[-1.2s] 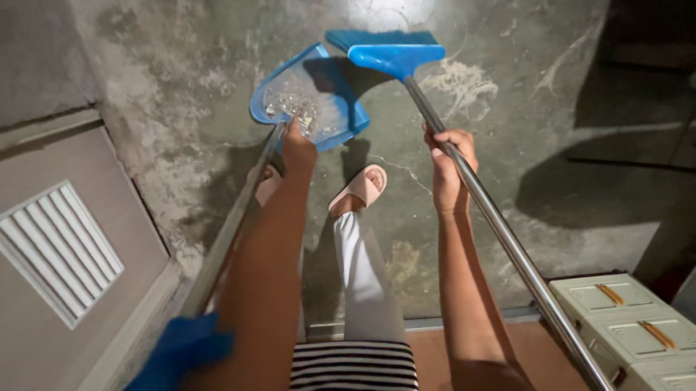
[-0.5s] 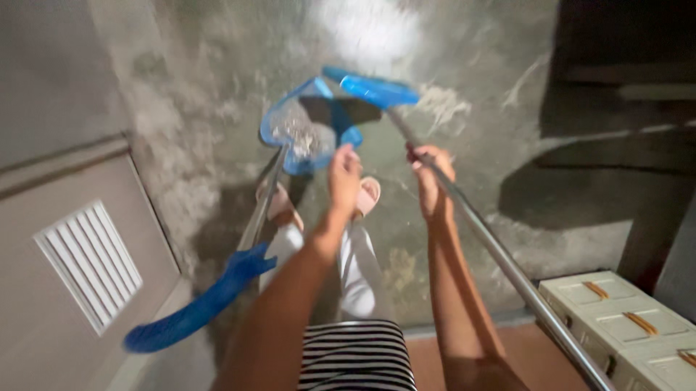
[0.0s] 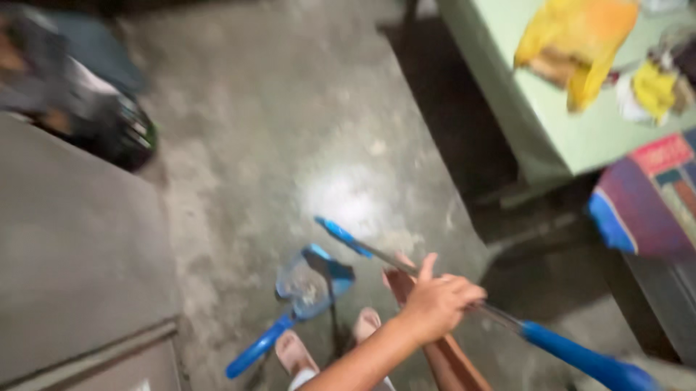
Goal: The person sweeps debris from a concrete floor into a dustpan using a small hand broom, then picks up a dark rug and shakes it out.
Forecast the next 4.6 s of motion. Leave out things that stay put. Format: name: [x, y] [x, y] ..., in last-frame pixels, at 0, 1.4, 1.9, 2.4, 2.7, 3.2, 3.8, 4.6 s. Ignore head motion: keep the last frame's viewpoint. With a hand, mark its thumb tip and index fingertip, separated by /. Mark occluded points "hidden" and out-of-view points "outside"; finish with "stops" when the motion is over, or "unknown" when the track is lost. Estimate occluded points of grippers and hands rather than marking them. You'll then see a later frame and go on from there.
blue long-handled dustpan: [313, 282] [316, 282] [302, 298] [299, 299] [311, 295] [356, 273] [372, 261] [278, 233]
blue broom with metal handle: [400, 265] [426, 275] [432, 298] [355, 303] [423, 276] [492, 315] [467, 289] [395, 182]
left hand: [464, 304]/[480, 297] [286, 347]/[273, 331] [277, 340]/[270, 330] [270, 342]/[264, 332] [285, 338]/[277, 324] [344, 302]/[344, 287] [379, 271]/[375, 258] [245, 248]/[239, 238]
right hand: [394, 271]/[387, 270] [431, 310]/[429, 314] [431, 336]/[430, 342] [400, 360]/[396, 356] [435, 341]/[434, 330] [468, 358]/[463, 355] [472, 339]/[472, 334] [398, 210]/[400, 214]

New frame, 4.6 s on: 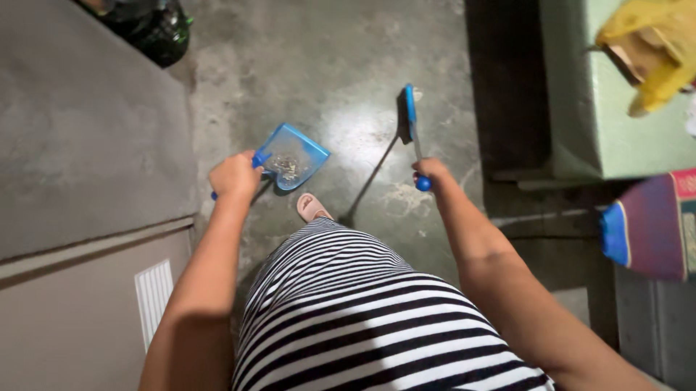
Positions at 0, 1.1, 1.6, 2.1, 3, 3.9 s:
blue long-handled dustpan: [291, 156] [228, 157] [183, 149] [182, 165] [174, 186] [180, 197]
blue broom with metal handle: [415, 136] [315, 65] [233, 36] [227, 124] [214, 90] [227, 152]
left hand: [262, 170]/[257, 158] [194, 186]/[179, 182] [165, 194]/[151, 201] [156, 196]/[149, 200] [152, 217]/[142, 223] [171, 225]/[163, 229]
right hand: [411, 164]/[412, 168] [342, 99]/[343, 96] [271, 63]/[274, 63] [273, 132]/[269, 127] [260, 94]/[260, 93] [268, 125]/[263, 125]

